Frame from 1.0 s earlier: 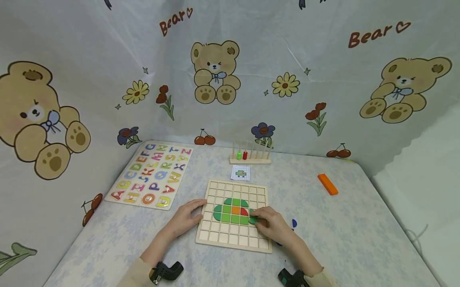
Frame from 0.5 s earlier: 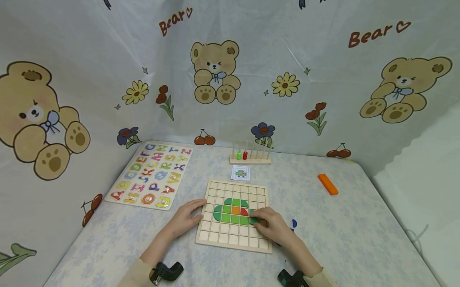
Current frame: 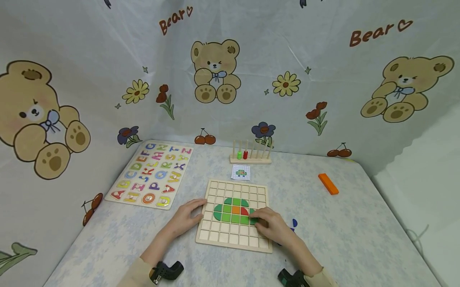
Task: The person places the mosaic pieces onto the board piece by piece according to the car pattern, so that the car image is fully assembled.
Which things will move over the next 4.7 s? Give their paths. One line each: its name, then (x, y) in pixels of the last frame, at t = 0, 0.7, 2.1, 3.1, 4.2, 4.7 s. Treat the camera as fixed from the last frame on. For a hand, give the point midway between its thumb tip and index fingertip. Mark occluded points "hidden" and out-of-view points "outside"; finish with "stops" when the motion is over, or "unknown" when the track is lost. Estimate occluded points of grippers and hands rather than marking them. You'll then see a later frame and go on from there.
right hand: (255, 222) (255, 221) (259, 210) (298, 220) stops

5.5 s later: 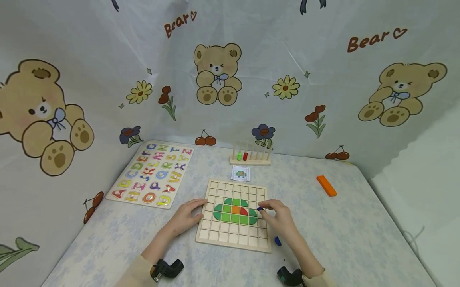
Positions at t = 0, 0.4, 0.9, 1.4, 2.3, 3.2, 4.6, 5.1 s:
blue semicircle tile: (260, 209) (247, 210) (231, 215) (226, 220) (225, 223) stops
right hand: (263, 210) (248, 211) (233, 216) (227, 221) (225, 225) (224, 226) (275, 222) (276, 234)

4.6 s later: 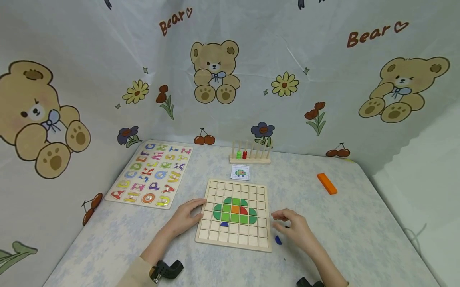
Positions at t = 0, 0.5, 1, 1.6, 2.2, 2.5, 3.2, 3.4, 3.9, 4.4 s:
blue semicircle tile: (277, 240) (277, 240) (278, 237) (279, 234) (264, 216) (252, 214) (225, 224) stops
right hand: (275, 221) (276, 233) (277, 237) (279, 235) (265, 217) (252, 216) (225, 225) (224, 227) stops

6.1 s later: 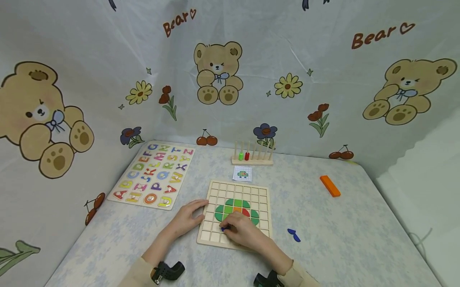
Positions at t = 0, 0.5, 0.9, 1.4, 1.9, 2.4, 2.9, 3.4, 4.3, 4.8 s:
right hand: (224, 231) (224, 231) (224, 231) (225, 231) (225, 226) (258, 218) (293, 221) (293, 229) stops

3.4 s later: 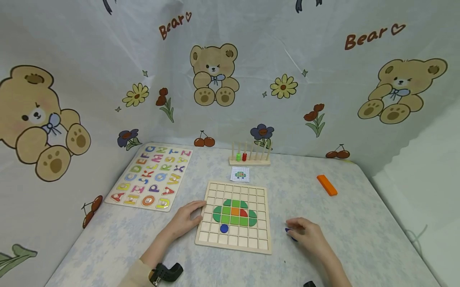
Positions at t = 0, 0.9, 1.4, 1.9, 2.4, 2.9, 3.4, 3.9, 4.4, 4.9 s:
blue semicircle tile: (288, 230) (288, 227) (285, 226) (282, 224) (282, 225) (286, 225) (282, 226) (281, 224) (270, 216) (250, 221)
right hand: (291, 229) (291, 228) (291, 227) (287, 225) (284, 224) (288, 224) (286, 226) (284, 224) (272, 217) (253, 221)

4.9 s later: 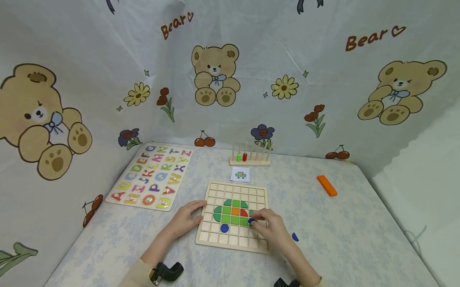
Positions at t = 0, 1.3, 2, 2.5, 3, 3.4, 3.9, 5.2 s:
blue semicircle tile: (251, 221) (243, 228) stops
blue semicircle tile: (295, 237) (295, 237) (295, 237) (295, 237) (294, 235) (294, 235) (295, 236) (253, 222)
right hand: (254, 221) (243, 230) (251, 222) (292, 223) (295, 236) (298, 234) (296, 236) (254, 224)

